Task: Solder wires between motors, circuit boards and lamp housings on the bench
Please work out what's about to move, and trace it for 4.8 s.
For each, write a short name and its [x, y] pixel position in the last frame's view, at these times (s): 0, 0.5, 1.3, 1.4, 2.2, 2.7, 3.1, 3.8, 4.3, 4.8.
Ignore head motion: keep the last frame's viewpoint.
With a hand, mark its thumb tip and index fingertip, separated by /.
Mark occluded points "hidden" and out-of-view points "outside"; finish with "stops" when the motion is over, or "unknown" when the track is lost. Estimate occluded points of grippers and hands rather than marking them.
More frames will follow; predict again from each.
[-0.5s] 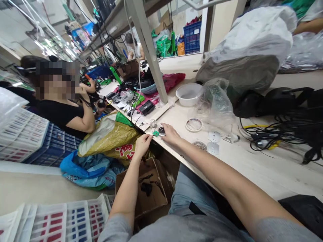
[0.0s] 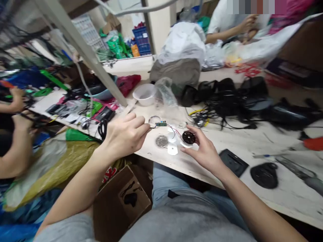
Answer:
round white motor with black disc: [188, 138] [244, 148] [246, 147] [245, 148] [231, 147] stops
small green circuit board: [161, 124] [208, 142] [217, 151] [215, 151] [214, 168] hidden hidden [219, 169] [218, 173] [216, 177]
black power cord with plug: [104, 126] [163, 131] [167, 138] stops
left hand: [148, 127]/[146, 130] [198, 142]/[192, 147] [224, 144]/[232, 140] [223, 144]/[229, 145] [220, 156]/[225, 158] [222, 161]/[232, 158] [228, 170]/[228, 169] [226, 158]/[226, 151] [231, 160]/[228, 163] [229, 162]/[227, 166]
right hand: [182, 147]/[185, 127] [241, 154]/[240, 136] [241, 157]/[240, 136] [242, 158]/[239, 137] [231, 153]/[234, 140] [235, 155]/[238, 143] [234, 156]/[238, 143] [240, 156]/[242, 143] [239, 159]/[234, 163] [285, 190]/[281, 194]

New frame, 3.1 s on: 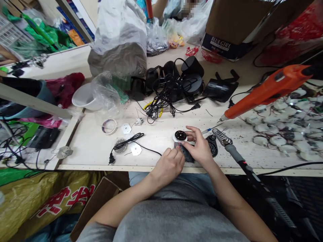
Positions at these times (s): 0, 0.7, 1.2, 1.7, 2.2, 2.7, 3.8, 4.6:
soldering iron: [245, 165] [245, 165] [245, 165] [245, 165] [246, 173] [273, 225] [251, 194] [246, 190]
small green circuit board: hidden [171, 159] [170, 164] [170, 168] [173, 173] [176, 178] [203, 165] [203, 165]
left hand: [179, 156]/[181, 155] [172, 148]/[173, 141] [174, 150]/[175, 152] [175, 151]/[176, 154] [177, 154]/[177, 156] [180, 155]/[180, 157] [204, 144]/[200, 147] [203, 145]/[200, 147]
right hand: [183, 141]/[186, 128] [187, 140]/[186, 128] [180, 147]/[178, 152] [213, 162]/[213, 164] [229, 158]/[228, 147] [244, 198]/[247, 196] [234, 173]/[236, 169] [230, 170]/[231, 167]

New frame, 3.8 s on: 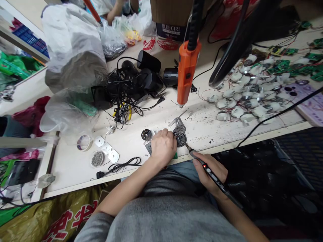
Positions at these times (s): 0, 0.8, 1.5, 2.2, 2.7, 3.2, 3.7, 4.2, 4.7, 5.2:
soldering iron: [211, 173] [208, 171] [212, 172] [211, 172] [214, 173] [213, 170] [212, 170] [209, 165] stops
left hand: [172, 136]/[171, 139] [172, 137]/[171, 140] [171, 139]/[171, 141] [174, 142]/[177, 142] [173, 141]/[174, 141] [171, 138]/[174, 139] [171, 135]/[171, 137] stops
right hand: [195, 158]/[192, 154] [192, 156]/[190, 154] [196, 157]/[193, 153] [197, 159]/[193, 154] [198, 159]/[196, 154] [198, 157]/[196, 152] [196, 155]/[193, 151] [194, 152]/[191, 149] stops

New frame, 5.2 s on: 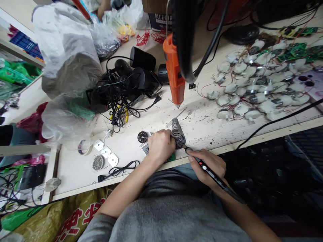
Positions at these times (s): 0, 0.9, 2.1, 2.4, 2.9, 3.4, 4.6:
soldering iron: [206, 169] [209, 200] [149, 164] [141, 149] [153, 149] [153, 154] [153, 145]
round white motor with black disc: [142, 137] [142, 137] [142, 137] [142, 141] [139, 142] [139, 142] [142, 148]
small green circuit board: [172, 157] [164, 165] [120, 182] [76, 188] [139, 161] [137, 163] [137, 188]
black power cord with plug: [120, 169] [120, 169] [120, 169] [121, 176] [101, 183] stops
black rectangular plate: [145, 149] [145, 149] [139, 160] [138, 163] [143, 158] [138, 165] [132, 168]
left hand: [168, 137]/[167, 139] [167, 154]/[164, 155] [122, 165]/[124, 162] [85, 163]/[87, 161] [143, 153]/[142, 146] [140, 158]/[145, 149] [136, 169]/[140, 161]
right hand: [192, 155]/[188, 154] [192, 177]/[183, 174] [148, 158]/[134, 156] [139, 149]/[129, 139] [151, 150]/[141, 139] [150, 151]/[140, 143] [150, 151]/[139, 136]

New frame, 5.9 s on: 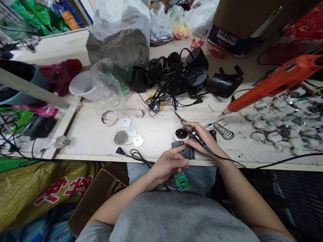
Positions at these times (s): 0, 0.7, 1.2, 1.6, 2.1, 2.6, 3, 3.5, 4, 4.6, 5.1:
soldering iron: [196, 136] [194, 137] [197, 136] [197, 147] [204, 137] [199, 134] [200, 135] [201, 136] [235, 168] [226, 165] [220, 159]
small green circuit board: [182, 182] [177, 167] [176, 153] [182, 159] [179, 160] [181, 159] [181, 158] [183, 156] stops
left hand: [192, 161]/[187, 146] [180, 150]/[177, 146] [178, 139]/[171, 137] [185, 144]/[179, 140] [183, 146]/[178, 149] [182, 145]/[180, 148] [180, 144]/[181, 147] [178, 144]/[180, 146] stops
right hand: [184, 139]/[183, 124] [183, 140]/[184, 124] [189, 140]/[189, 124] [187, 146]/[189, 136] [200, 139]/[196, 126] [188, 139]/[188, 125] [188, 140]/[189, 125] [189, 139]/[190, 125] [217, 161]/[214, 150] [205, 151]/[201, 152] [197, 144]/[196, 149]

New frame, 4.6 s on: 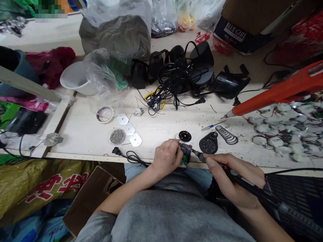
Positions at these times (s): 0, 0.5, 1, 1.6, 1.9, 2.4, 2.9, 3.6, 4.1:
soldering iron: [232, 175] [225, 167] [222, 166] [238, 170] [238, 169] [236, 169] [232, 166] [237, 167] [238, 170]
right hand: [209, 157]/[204, 159] [200, 149]/[199, 154] [197, 148]/[197, 153] [214, 153]/[210, 154] [214, 152]/[210, 154] [211, 152]/[207, 155] [204, 148]/[202, 153] [210, 152]/[207, 146] [212, 156]/[210, 155]

